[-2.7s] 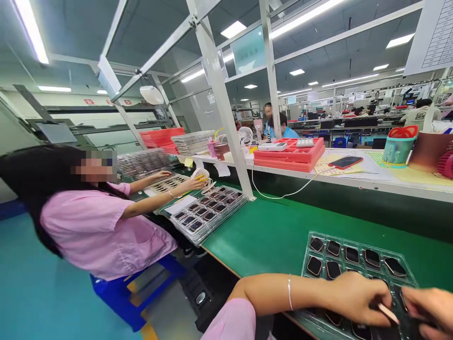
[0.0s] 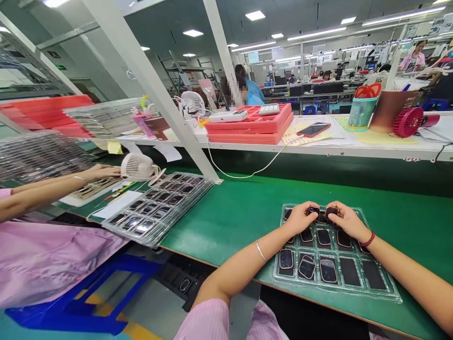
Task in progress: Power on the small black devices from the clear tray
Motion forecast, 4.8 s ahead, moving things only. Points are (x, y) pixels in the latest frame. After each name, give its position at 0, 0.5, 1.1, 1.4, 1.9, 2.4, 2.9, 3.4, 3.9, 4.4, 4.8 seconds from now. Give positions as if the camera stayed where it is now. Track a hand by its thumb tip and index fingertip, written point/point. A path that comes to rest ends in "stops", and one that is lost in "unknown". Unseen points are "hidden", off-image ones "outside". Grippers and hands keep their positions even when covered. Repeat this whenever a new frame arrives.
small black smartwatch with rose-gold case: (332, 212) (334, 214) (329, 207) (328, 209) (327, 211) (327, 209) (282, 162) (326, 212) stops
left hand: (317, 217)/(320, 210) (315, 216)/(318, 206) (316, 209)/(317, 198) (319, 211)/(317, 200) (319, 211)/(317, 203) (319, 209)/(317, 203) (318, 209)/(314, 203) (319, 210)/(317, 202) stops
right hand: (326, 214)/(327, 212) (327, 214)/(328, 212) (330, 211)/(325, 200) (329, 214)/(325, 205) (328, 215)/(324, 206) (328, 213)/(323, 199) (281, 169)/(279, 151) (326, 213)/(323, 207) stops

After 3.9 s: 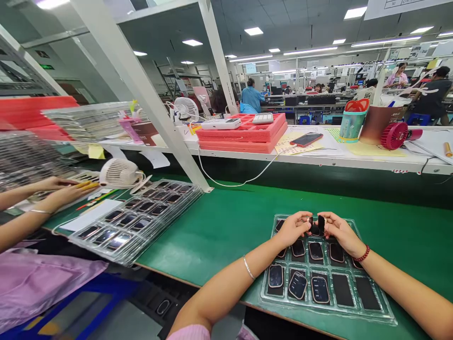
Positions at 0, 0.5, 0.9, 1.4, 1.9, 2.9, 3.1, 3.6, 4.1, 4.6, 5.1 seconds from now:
small black smartwatch with rose-gold case: (321, 223) (321, 224) (320, 222) (320, 222) (254, 180) (325, 223) (325, 222) (325, 222) (323, 219) (326, 223) (325, 223)
right hand: (321, 225)/(318, 218) (322, 226)/(318, 217) (321, 225)/(317, 218) (323, 223)/(317, 213) (257, 185)/(255, 153) (322, 224)/(319, 216) (322, 224)/(319, 216) (322, 223)/(319, 214) (322, 227)/(317, 212) (322, 222)/(317, 218) (320, 223)/(316, 219)

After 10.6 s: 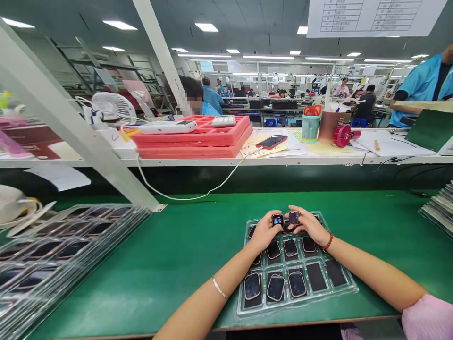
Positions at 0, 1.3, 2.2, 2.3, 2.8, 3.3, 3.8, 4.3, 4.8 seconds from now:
left hand: (282, 229)/(282, 215) (279, 233)/(283, 214) (284, 230)/(283, 217) (284, 231)/(282, 214) (281, 219)/(283, 217) (285, 224)/(284, 218) (282, 230)/(282, 214) (281, 221)/(281, 216) (281, 230)/(279, 214)
right hand: (294, 219)/(288, 209) (297, 224)/(292, 212) (297, 229)/(289, 215) (297, 230)/(290, 213) (294, 218)/(290, 217) (291, 226)/(288, 218) (295, 216)/(287, 222) stops

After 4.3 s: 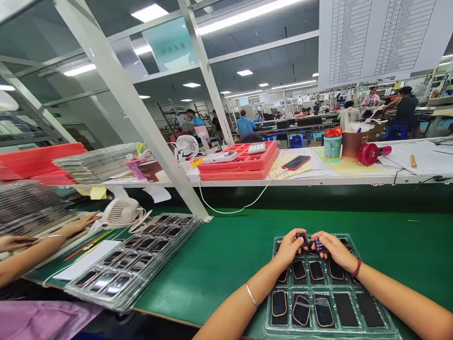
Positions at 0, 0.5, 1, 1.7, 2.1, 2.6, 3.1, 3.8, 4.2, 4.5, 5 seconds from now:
left hand: (306, 238)/(306, 233) (306, 248)/(304, 231) (306, 247)/(305, 231) (307, 250)/(307, 234) (306, 249)/(307, 234) (305, 240)/(307, 229) (307, 248)/(309, 231) (308, 243)/(311, 239) (309, 244)/(313, 240) (307, 242)/(311, 238) (306, 243)/(305, 235)
right hand: (317, 235)/(311, 241) (316, 236)/(312, 242) (317, 240)/(312, 241) (317, 239)/(312, 239) (315, 239)/(312, 239) (319, 247)/(315, 232) (321, 249)/(313, 234) (318, 244)/(313, 242) (319, 243)/(315, 242) (317, 243)/(313, 241) (318, 247)/(309, 235)

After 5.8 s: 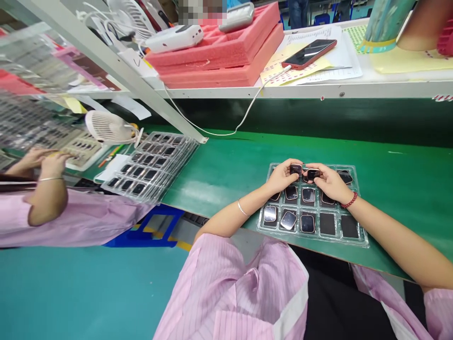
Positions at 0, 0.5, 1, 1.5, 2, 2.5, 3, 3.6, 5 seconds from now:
left hand: (301, 177)/(301, 166) (299, 178)/(303, 163) (300, 177)/(303, 164) (297, 179)/(303, 162) (300, 177)/(303, 163) (300, 176)/(302, 161) (300, 178)/(305, 164) (300, 179)/(306, 165) (299, 168)/(304, 168)
right hand: (312, 181)/(304, 168) (313, 183)/(305, 168) (314, 183)/(305, 169) (316, 183)/(307, 168) (312, 182)/(307, 168) (312, 181)/(306, 170) (316, 182)/(308, 170) (315, 183)/(307, 169) (309, 180)/(309, 178)

